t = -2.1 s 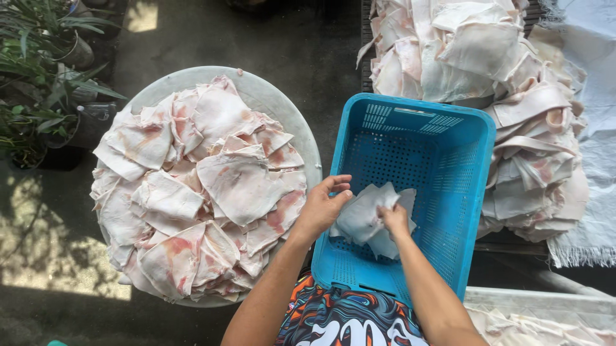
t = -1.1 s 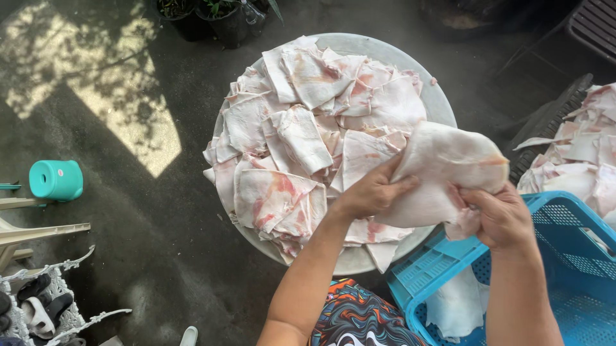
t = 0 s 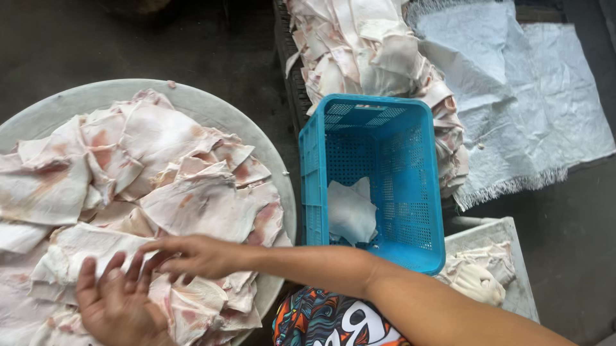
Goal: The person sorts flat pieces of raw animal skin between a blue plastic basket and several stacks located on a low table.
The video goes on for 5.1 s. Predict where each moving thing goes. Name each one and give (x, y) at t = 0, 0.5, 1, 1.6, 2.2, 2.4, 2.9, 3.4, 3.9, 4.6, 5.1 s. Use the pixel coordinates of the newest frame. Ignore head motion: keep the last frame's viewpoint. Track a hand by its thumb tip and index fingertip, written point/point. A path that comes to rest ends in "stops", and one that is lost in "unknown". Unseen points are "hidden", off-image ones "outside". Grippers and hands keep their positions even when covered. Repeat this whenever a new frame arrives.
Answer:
squarish white skin piece: (350, 211) (353, 200) (348, 209) (395, 183) (370, 142) (309, 152) (73, 180) (67, 167) stops
ragged pinkish skin piece: hidden hidden hidden hidden (345, 213) (345, 213) (345, 213) (345, 213) (346, 203) (365, 193) (344, 195)
left hand: (115, 278)/(91, 266) (356, 166)/(349, 155) (369, 176)/(359, 165) (418, 181)/(415, 170) (358, 142)/(354, 128) (275, 162)/(266, 145) (1, 218)/outside (145, 169)/(131, 159) (344, 142)/(341, 136) (375, 197)/(369, 189) (384, 190)/(382, 183)
right hand: (163, 270)/(137, 250) (365, 188)/(372, 177) (369, 202)/(368, 195) (425, 174)/(409, 173) (427, 140)/(383, 119) (331, 152)/(319, 136) (91, 147)/(89, 115) (236, 176)/(223, 179) (351, 205)/(355, 186) (378, 190)/(384, 185) (358, 202)/(365, 201)

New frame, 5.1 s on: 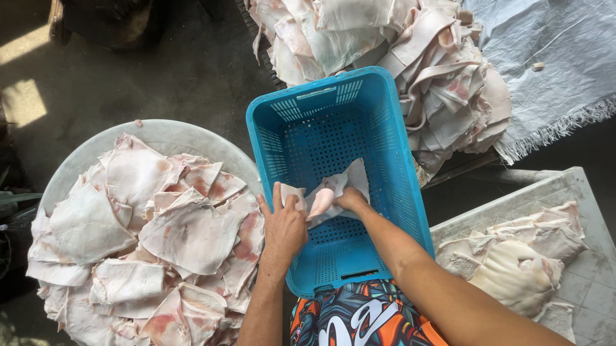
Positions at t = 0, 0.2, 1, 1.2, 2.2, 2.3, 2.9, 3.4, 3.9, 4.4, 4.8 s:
ragged pinkish skin piece: (313, 202) (324, 209) (364, 187) (360, 177) (150, 181) (113, 197) (93, 244) stops
broad smooth pinkish skin piece: (354, 180) (354, 180) (354, 180) (354, 180) (354, 180) (354, 180) (354, 180) (346, 189) (324, 195) (319, 174) (283, 176)
left hand: (305, 225)/(305, 216) (323, 222)/(319, 222) (312, 205)/(320, 198) (297, 205)/(309, 184) (0, 286)/outside outside (70, 247)/(71, 237) (279, 175)/(285, 169) (306, 192)/(301, 181) (319, 196)/(319, 188) (298, 189)/(299, 189)
right hand: (331, 204)/(343, 199) (323, 205)/(319, 203) (368, 191)/(360, 172) (361, 200)/(355, 172) (47, 267)/(23, 208) (39, 260)/(20, 207) (96, 240)/(101, 241) (344, 176)/(359, 176) (336, 196)/(339, 186) (337, 173)/(333, 169) (368, 220)/(370, 222)

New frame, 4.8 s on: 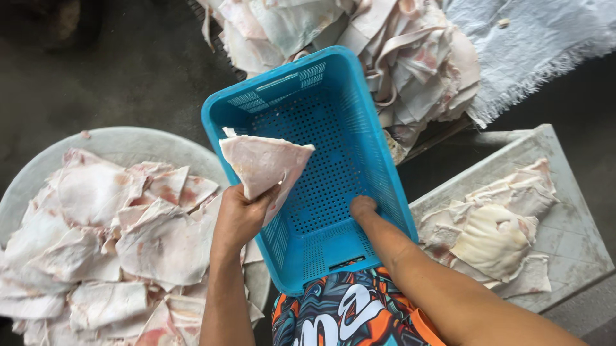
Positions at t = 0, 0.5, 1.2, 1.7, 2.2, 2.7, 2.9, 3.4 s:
broad smooth pinkish skin piece: (265, 168) (275, 167) (290, 166) (242, 176) (101, 274) (171, 309) (177, 308) (180, 307)
left hand: (277, 188)/(278, 187) (281, 183)/(286, 177) (231, 222)/(231, 192) (144, 293)/(147, 250) outside outside outside (103, 321)/(109, 323)
right hand: (355, 202)/(357, 203) (320, 208)/(326, 210) (320, 145)/(309, 140) (237, 192)/(228, 177) (33, 323)/(35, 310) (129, 331)/(124, 306) (126, 338)/(130, 328) (137, 337)/(128, 337)

